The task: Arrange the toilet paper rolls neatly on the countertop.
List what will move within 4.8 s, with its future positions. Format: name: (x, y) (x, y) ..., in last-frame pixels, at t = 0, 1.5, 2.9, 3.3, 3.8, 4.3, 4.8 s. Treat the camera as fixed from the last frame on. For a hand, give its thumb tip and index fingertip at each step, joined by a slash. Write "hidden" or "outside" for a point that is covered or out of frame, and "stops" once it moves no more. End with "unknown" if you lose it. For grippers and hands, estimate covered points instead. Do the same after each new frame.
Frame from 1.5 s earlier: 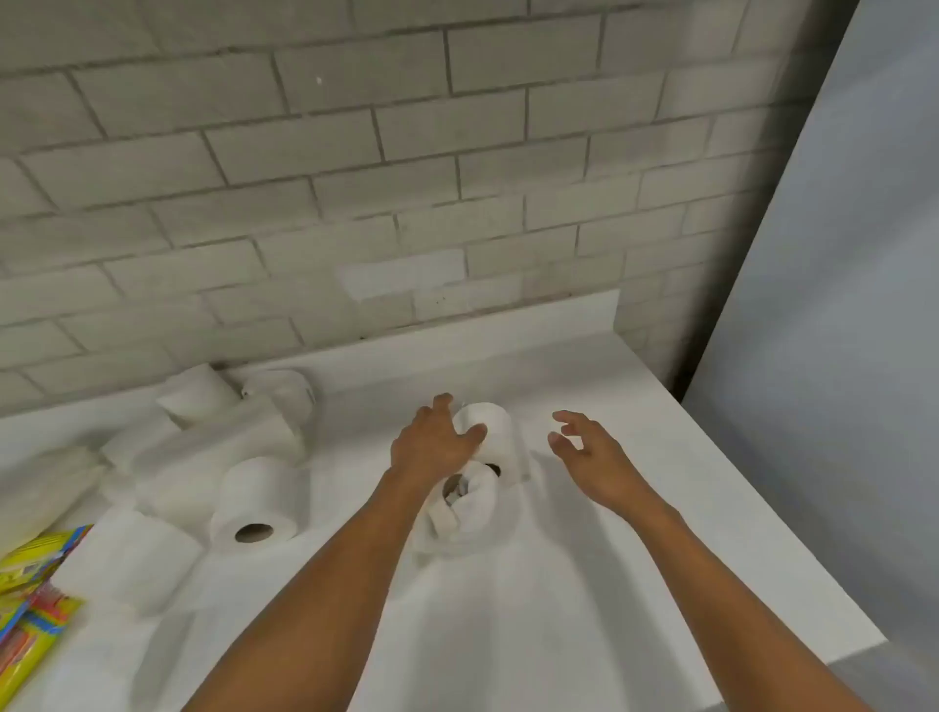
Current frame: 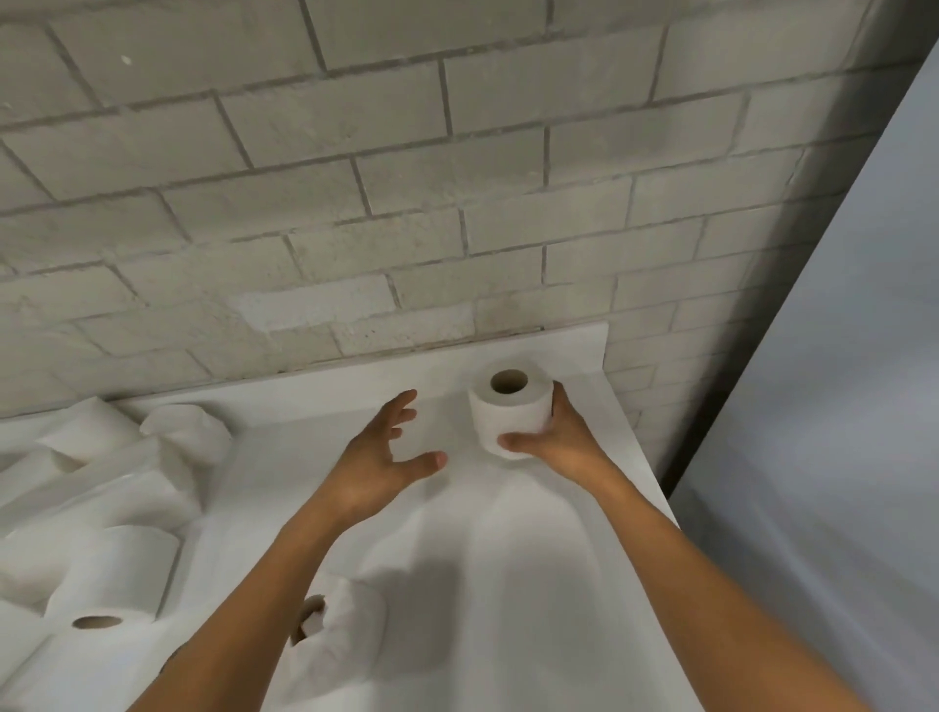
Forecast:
white toilet paper roll: (511, 408) (542, 394) stops
toilet paper roll with loose wrapping: (336, 628) (336, 628) (478, 465) (521, 389) (551, 327) (546, 331) (547, 338)
left hand: (446, 454)/(413, 388) (346, 558)/(337, 507) (505, 505)/(443, 388) (517, 447)/(455, 361) (400, 480)/(379, 439) (377, 500)/(357, 461) (322, 521)/(300, 480)
right hand: (500, 445)/(519, 387) (528, 465)/(566, 419) (430, 539)/(474, 436) (496, 433)/(512, 388) (529, 358)/(563, 313) (521, 358)/(559, 317) (526, 391)/(593, 342)

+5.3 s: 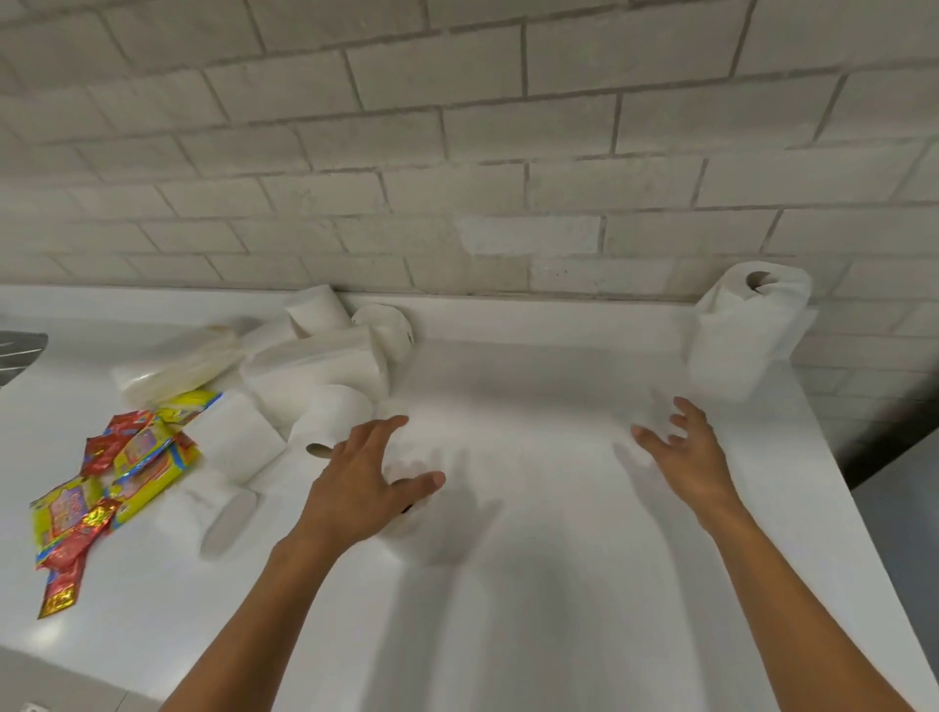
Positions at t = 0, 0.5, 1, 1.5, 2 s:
white toilet paper roll: (418, 531) (433, 492) (515, 444) (594, 396) (649, 350)
left hand: (443, 471)/(407, 414) (433, 529)/(407, 445) (510, 467)/(490, 376) (544, 402)/(519, 334) (463, 423)/(450, 361)
right hand: (634, 427)/(672, 398) (491, 523)/(504, 457) (466, 492)/(512, 411) (560, 406)/(614, 366) (613, 352)/(685, 333)

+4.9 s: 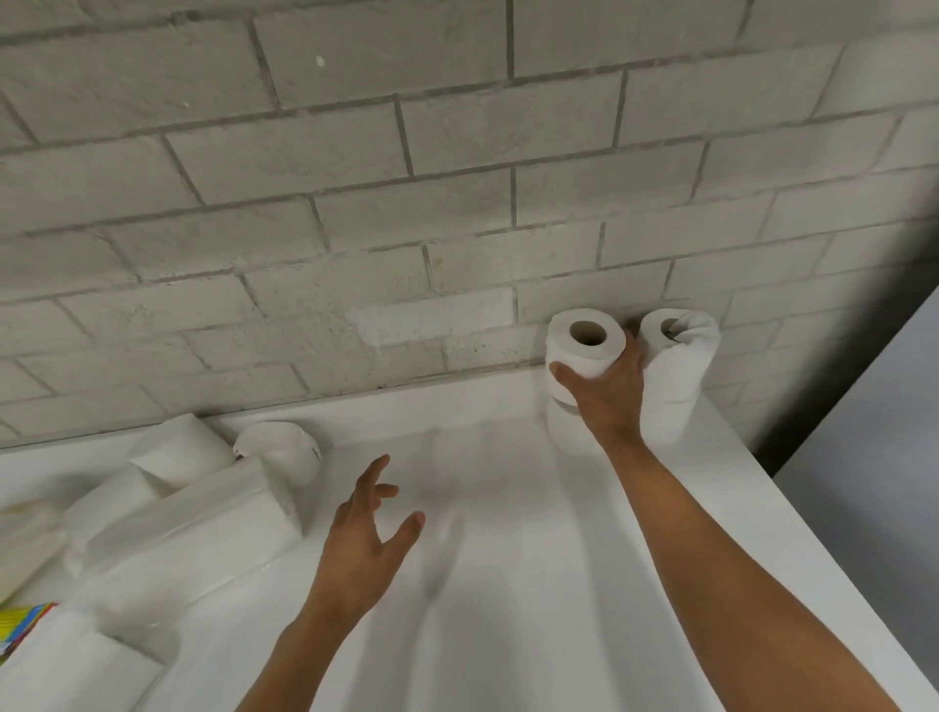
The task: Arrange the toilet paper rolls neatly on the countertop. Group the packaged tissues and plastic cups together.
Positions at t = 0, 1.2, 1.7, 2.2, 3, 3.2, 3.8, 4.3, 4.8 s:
rectangular wrapped tissue pack: (188, 543) (188, 543) (188, 543) (188, 543) (188, 543) (188, 543) (199, 535) (205, 542) (248, 524)
left hand: (420, 516)/(385, 457) (199, 567)/(192, 537) outside/(46, 682) outside/(22, 687) (85, 678)/(55, 644) (82, 606)/(58, 585) (122, 544)/(92, 530) (115, 566)/(102, 520) (116, 552)/(118, 528)
right hand: (551, 366)/(609, 331) (476, 514)/(501, 472) (372, 635)/(381, 588) (339, 664)/(349, 609) (262, 618)/(293, 563) (240, 554)/(279, 508) (239, 503)/(276, 481) (271, 473)/(282, 492) (305, 492)/(319, 468)

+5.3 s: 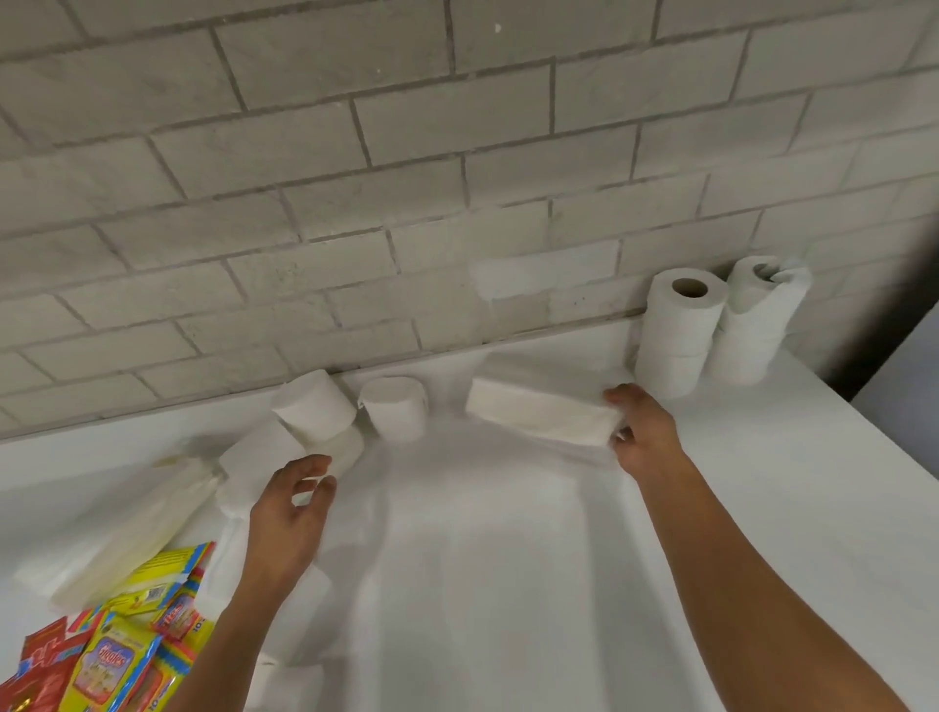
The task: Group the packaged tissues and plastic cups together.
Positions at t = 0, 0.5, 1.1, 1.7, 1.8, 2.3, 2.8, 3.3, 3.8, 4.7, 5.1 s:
rectangular wrapped tissue pack: (546, 402) (622, 404) (587, 408) stops
tissue pack in clear plastic bag: (117, 530) (117, 530) (117, 530) (117, 530) (117, 530) (143, 507) (153, 504) (114, 476) (271, 466) (568, 394) (588, 404)
left hand: (328, 480)/(329, 460) (337, 479)/(340, 462) (362, 496)/(364, 477) (290, 499)/(290, 478) (263, 500)/(259, 477) (152, 547)/(128, 488) (137, 554)/(125, 491) (88, 526)/(57, 485) (243, 477)/(231, 447) (403, 497)/(394, 479) (374, 507)/(372, 492)
right hand: (599, 398)/(614, 388) (664, 421)/(705, 415) (617, 432)/(653, 429) (580, 454)/(642, 419) (570, 458)/(630, 417) (452, 479)/(480, 439) (415, 491)/(446, 456) (373, 486)/(401, 457) (314, 473)/(336, 458) (572, 375)/(598, 371) (592, 376)/(616, 369)

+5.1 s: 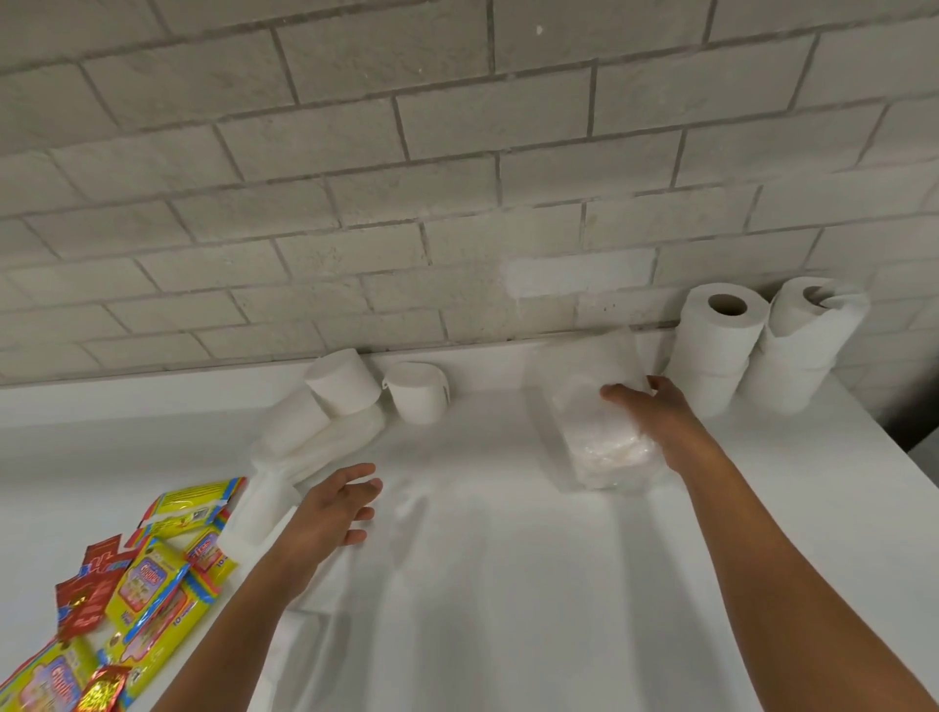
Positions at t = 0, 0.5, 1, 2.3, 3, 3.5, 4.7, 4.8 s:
tissue pack in clear plastic bag: (597, 411) (609, 417) (627, 451) stops
tissue pack in clear plastic bag: (330, 443) (330, 443) (330, 443) (344, 402) (513, 414) (613, 364) (614, 377) (614, 377)
left hand: (376, 482)/(377, 468) (374, 487)/(380, 476) (356, 462)/(354, 444) (320, 400)/(323, 372) (438, 414)/(435, 384) (403, 442)/(406, 423) (352, 438)/(357, 421) (351, 432)/(355, 414)
right hand: (603, 384)/(633, 379) (617, 379)/(650, 378) (582, 378)/(603, 354) (410, 455)/(427, 437) (515, 393)/(535, 382) (605, 328)/(641, 327) (471, 390)/(493, 357) (452, 404)/(476, 371)

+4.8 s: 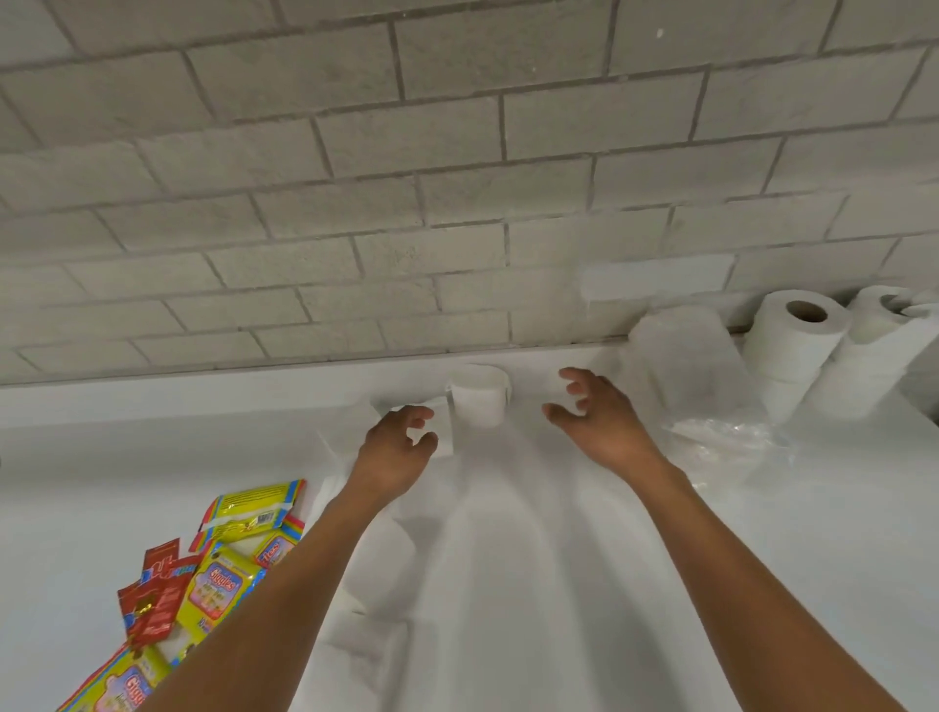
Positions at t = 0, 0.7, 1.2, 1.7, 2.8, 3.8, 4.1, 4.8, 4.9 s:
small white tissue roll: (480, 395) (469, 383) (500, 382) (557, 383) (540, 390) stops
small white tissue roll: (430, 426) (421, 424) (423, 425) (427, 425) (473, 417) (569, 342) (567, 349) stops
small white tissue roll: (351, 430) (351, 430) (351, 430) (351, 430) (351, 430) (368, 425) stops
left hand: (432, 434)/(432, 415) (400, 425)/(402, 405) (405, 430)/(407, 409) (421, 439)/(422, 408) (467, 436)/(462, 392) (386, 429)/(384, 399) (385, 437)/(375, 401) (369, 452)/(365, 403) (367, 455)/(364, 404)
right hand: (543, 406)/(560, 374) (467, 406)/(493, 364) (496, 397)/(527, 371) (543, 398)/(584, 384) (483, 436)/(517, 380) (555, 346)/(593, 329) (549, 354)/(592, 340) (538, 367)/(587, 353) (538, 369)/(590, 354)

